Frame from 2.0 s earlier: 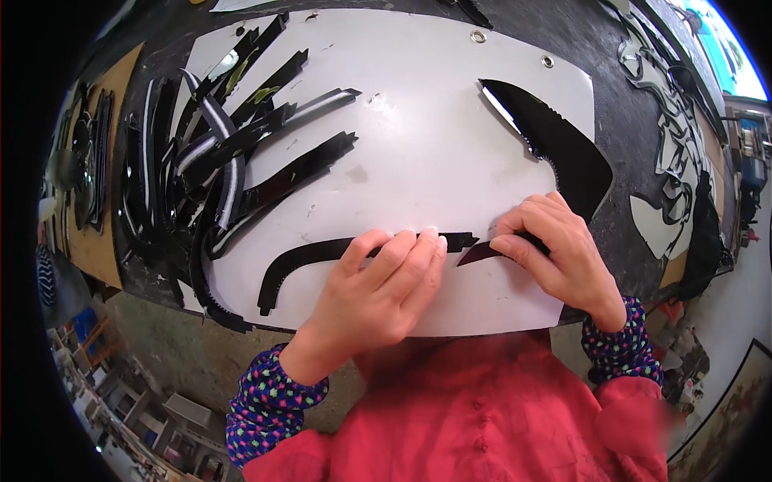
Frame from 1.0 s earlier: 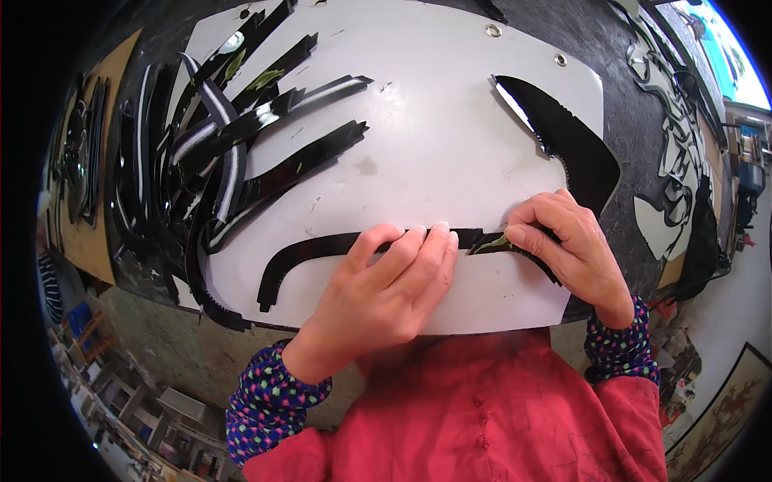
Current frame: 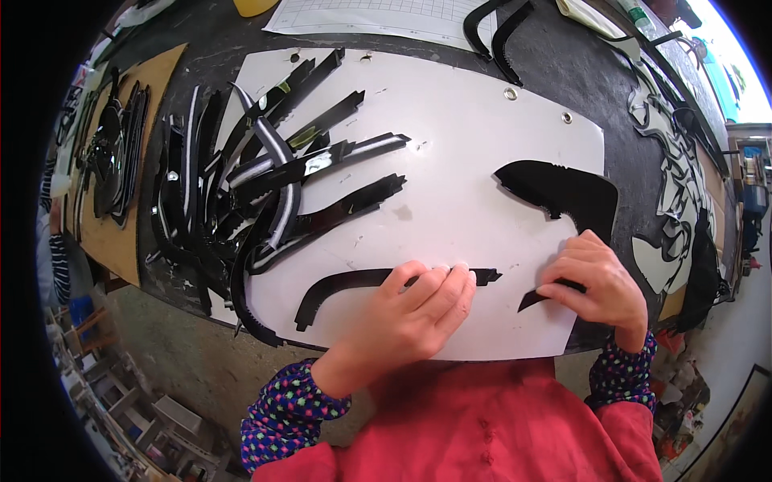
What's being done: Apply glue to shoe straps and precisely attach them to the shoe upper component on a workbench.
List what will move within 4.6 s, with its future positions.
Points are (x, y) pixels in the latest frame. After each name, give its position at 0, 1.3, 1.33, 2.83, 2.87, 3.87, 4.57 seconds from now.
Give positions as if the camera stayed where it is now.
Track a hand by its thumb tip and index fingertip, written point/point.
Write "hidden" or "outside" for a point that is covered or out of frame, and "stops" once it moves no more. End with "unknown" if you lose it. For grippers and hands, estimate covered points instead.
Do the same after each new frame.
curved black shoe strap: (374, 277) (372, 280) (372, 280) (396, 280) (396, 280) (396, 280) (443, 287)
glue squeeze bottle: (253, 5) (253, 5) (253, 5) outside outside (600, 340) (623, 325)
orange cloth: hidden hidden hidden hidden hidden (511, 228) (372, 116)
left hand: (446, 299)/(466, 278) (443, 302)/(464, 280) (443, 303)/(464, 280) outside outside (552, 172)/(523, 159) (448, 285)/(448, 259)
right hand: (541, 291)/(550, 285) (518, 277)/(527, 275) (520, 279)/(529, 277) (514, 289)/(516, 256) (518, 286)/(520, 247) (621, 358)/(616, 304) (644, 357)/(628, 288)

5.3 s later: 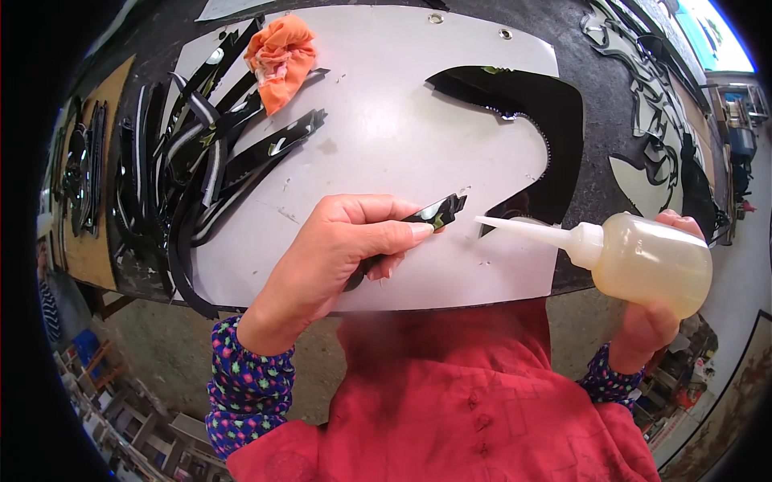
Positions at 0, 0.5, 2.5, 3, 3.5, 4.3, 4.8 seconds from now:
glue squeeze bottle: (645, 261) (638, 244) (638, 216) (635, 215) (631, 212) (632, 208) (628, 207)
right hand: (657, 305)/(680, 210) (660, 271)/(660, 200) (659, 247)/(659, 172) (652, 247)/(658, 169) (648, 242)/(656, 166) (652, 236)/(654, 167) (647, 232)/(647, 165)

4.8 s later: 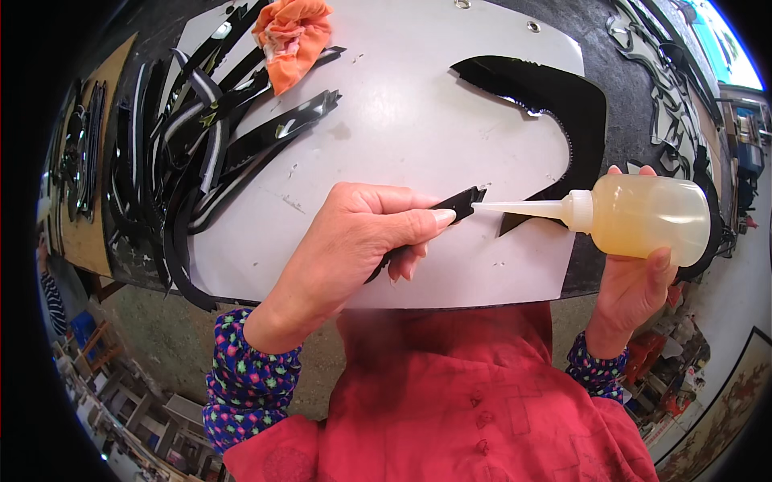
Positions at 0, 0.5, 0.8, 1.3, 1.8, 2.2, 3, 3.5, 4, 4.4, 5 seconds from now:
curved black shoe strap: (391, 254) (392, 254) (391, 255) (392, 254) (392, 253) (391, 252) (391, 253) (392, 253) (388, 249) (393, 153) outside
glue squeeze bottle: (645, 218) (643, 220) (642, 222) (643, 217) (642, 222) (646, 218) (638, 221) (638, 218) (634, 224) (653, 188) (645, 176)
left hand: (441, 214)/(446, 221) (442, 214)/(448, 222) (442, 214)/(449, 219) (442, 213)/(447, 221) (441, 211)/(447, 218) (439, 211)/(448, 217) (445, 211)/(448, 220) (445, 209)/(446, 233) (439, 212)/(446, 212) (411, 143)/(419, 154) outside
right hand: (665, 248)/(667, 177) (661, 251)/(666, 180) (659, 254)/(666, 180) (662, 248)/(666, 179) (661, 253)/(664, 181) (666, 248)/(667, 180) (657, 249)/(660, 183) (658, 246)/(661, 182) (655, 253)/(652, 187) (685, 214)/(659, 157) (681, 203)/(642, 148)

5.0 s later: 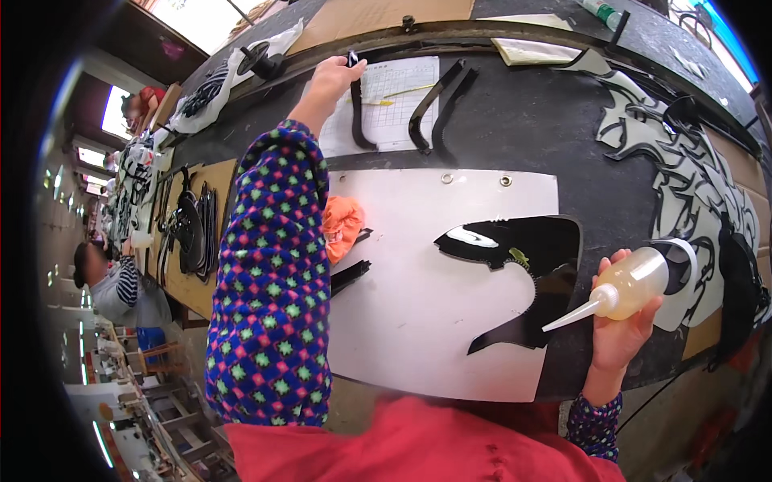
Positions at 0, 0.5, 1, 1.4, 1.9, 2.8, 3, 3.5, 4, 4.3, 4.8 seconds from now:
glue squeeze bottle: (630, 283) (633, 279) (635, 274) (635, 273) (633, 276) hidden hidden (625, 283) (567, 304) (530, 308) (518, 309)
curved black shoe strap: (341, 278) (341, 278) (343, 286) (327, 316) (329, 350) stops
curved black shoe strap: hidden hidden hidden hidden (284, 211) (276, 209) (273, 213) (276, 237) (310, 319) (291, 318) (289, 319)
pile of black straps: (297, 253) (297, 253) (297, 253) (297, 253) (284, 262) (264, 282) stops
left hand: (367, 61)/(347, 63) (331, 278)/(322, 260) (342, 282)/(335, 276) (358, 302)/(356, 303) (292, 245)/(276, 248) (271, 210)/(271, 209) (270, 215)/(276, 205) (271, 234)/(281, 234) (314, 305)/(338, 296) (319, 317)/(343, 307) (318, 317)/(343, 307)

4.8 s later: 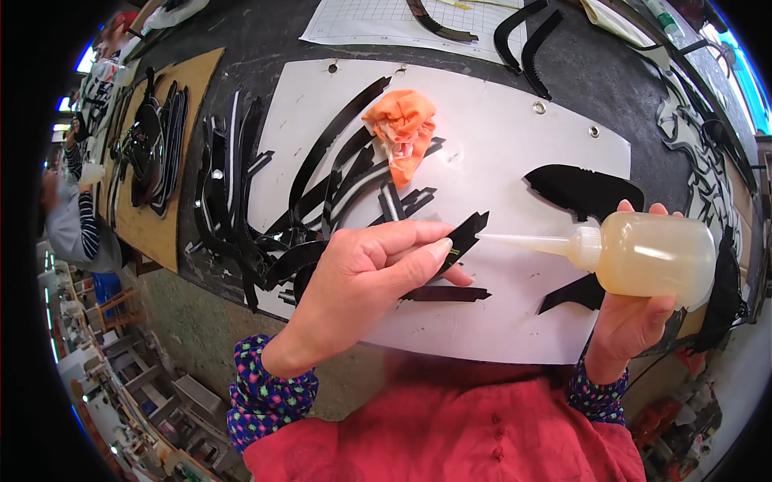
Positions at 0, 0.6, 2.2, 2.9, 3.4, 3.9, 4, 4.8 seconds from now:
glue squeeze bottle: (653, 257) (654, 253) (648, 247) (653, 243) (658, 241) (653, 237) (652, 235) (536, 95)
curved black shoe strap: (380, 253) (379, 254) (372, 251) (402, 273) hidden hidden hidden hidden
curved black shoe strap: (326, 139) (326, 139) (326, 139) (326, 139) (328, 134) (313, 150) (311, 151) (312, 130)
left hand: (441, 250)/(456, 233) (440, 247)/(457, 236) (444, 240)/(455, 228) (375, 145)/(375, 132) (348, 105)/(335, 104) (335, 113)/(333, 99) (335, 112)/(332, 100) (556, 140)/(517, 92)
right hand: (670, 300)/(674, 212) (676, 297)/(672, 212) (674, 286)/(667, 210) (675, 279)/(661, 207) (680, 274)/(660, 211) (677, 270)/(656, 207) (676, 269)/(656, 205) (587, 265)/(539, 223)

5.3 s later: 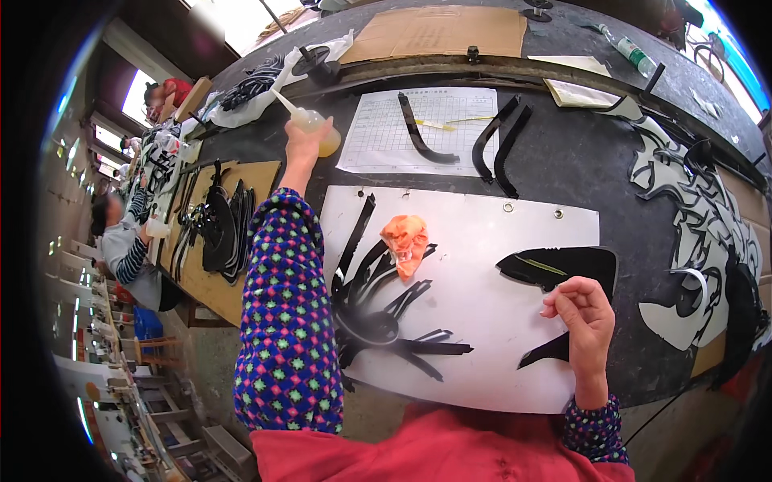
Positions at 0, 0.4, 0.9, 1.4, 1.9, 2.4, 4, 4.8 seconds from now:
black glossy shoe upper: (591, 265) (591, 265) (591, 265) (591, 265) (591, 265) (591, 265) (622, 269) (622, 260)
orange cloth: (405, 242) (410, 242) (481, 286) (401, 256) (254, 90) (288, 88) hidden (285, 94)
pile of black straps: (372, 307) (372, 307) (372, 307) (372, 307) (372, 307) (372, 307) (370, 259) (344, 243)
left hand: (333, 123)/(298, 122) (409, 237)/(401, 206) (441, 277)/(440, 250) (351, 233)/(359, 222) (262, 85)/(247, 90) (286, 104)/(283, 91) (358, 261)/(361, 229) (263, 249)/(253, 242)
right hand: (561, 299)/(563, 286) (555, 304)/(557, 293) (493, 294)/(489, 279) (493, 290)/(482, 282) (491, 299)/(488, 290) (487, 305)/(484, 295) (589, 330)/(598, 316) (588, 320)/(596, 304)

